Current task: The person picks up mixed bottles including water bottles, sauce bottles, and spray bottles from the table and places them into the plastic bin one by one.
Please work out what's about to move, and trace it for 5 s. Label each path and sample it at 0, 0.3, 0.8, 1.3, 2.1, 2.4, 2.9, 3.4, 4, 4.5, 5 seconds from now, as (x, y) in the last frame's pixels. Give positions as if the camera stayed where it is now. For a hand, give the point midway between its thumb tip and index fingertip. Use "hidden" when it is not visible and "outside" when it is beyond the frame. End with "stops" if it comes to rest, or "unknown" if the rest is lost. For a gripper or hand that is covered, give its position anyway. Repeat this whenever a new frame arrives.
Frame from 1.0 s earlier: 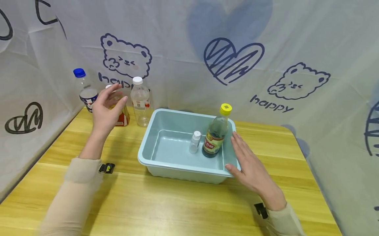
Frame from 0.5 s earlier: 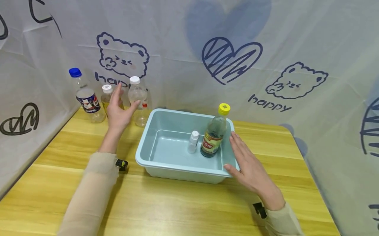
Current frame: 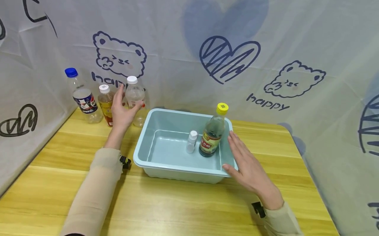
clear water bottle with white cap: (136, 102) (136, 102) (135, 102) (132, 100) (125, 95) (122, 93) (119, 91) (117, 89) (129, 95) (153, 105) (164, 116)
left hand: (134, 94) (136, 96) (136, 95) (132, 93) (125, 89) (122, 88) (118, 86) (114, 85) (127, 92) (148, 102) (160, 109)

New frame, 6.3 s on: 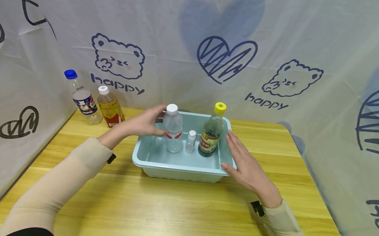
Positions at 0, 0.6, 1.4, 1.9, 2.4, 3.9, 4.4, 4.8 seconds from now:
left hand: (170, 122) (171, 121) (163, 109) (130, 100) (104, 98) (108, 100) stops

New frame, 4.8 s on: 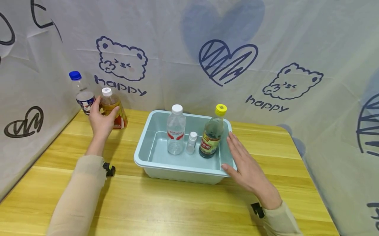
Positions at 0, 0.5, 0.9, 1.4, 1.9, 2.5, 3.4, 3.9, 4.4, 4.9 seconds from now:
tea bottle with yellow and red label: (113, 108) (113, 108) (115, 106) (118, 104) (121, 101) (130, 103) (158, 121) (179, 134) (190, 142) (200, 149)
left hand: (111, 102) (111, 101) (112, 98) (115, 95) (117, 92) (126, 95) (154, 114) (177, 127) (188, 136) (197, 144)

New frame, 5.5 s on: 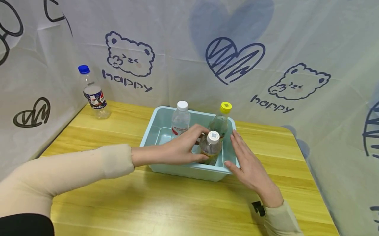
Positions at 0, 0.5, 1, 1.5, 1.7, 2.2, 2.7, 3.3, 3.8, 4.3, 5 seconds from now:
left hand: (207, 145) (209, 146) (210, 147) (210, 149) (210, 148) (210, 147) (208, 141) (193, 129) (166, 114) (123, 96) (93, 85)

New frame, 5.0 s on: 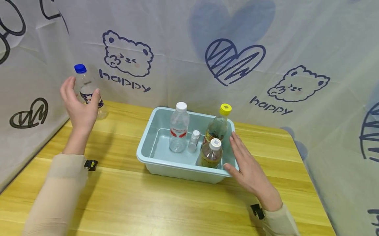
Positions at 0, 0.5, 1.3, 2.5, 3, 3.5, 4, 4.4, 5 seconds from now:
Pepsi bottle with blue cap: (91, 94) (91, 94) (91, 93) (92, 94) (92, 98) (95, 102) (99, 101) (100, 100) (102, 97)

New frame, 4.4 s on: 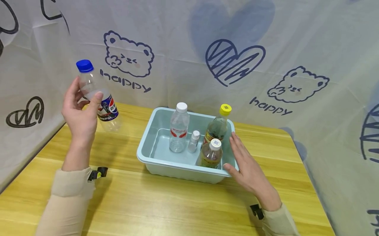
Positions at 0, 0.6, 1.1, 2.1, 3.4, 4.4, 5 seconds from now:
Pepsi bottle with blue cap: (102, 100) (104, 97) (100, 99) (134, 114) (172, 132) (180, 141) (182, 142)
left hand: (93, 87) (91, 85) (86, 89) (121, 105) (166, 124) (177, 135) (180, 136)

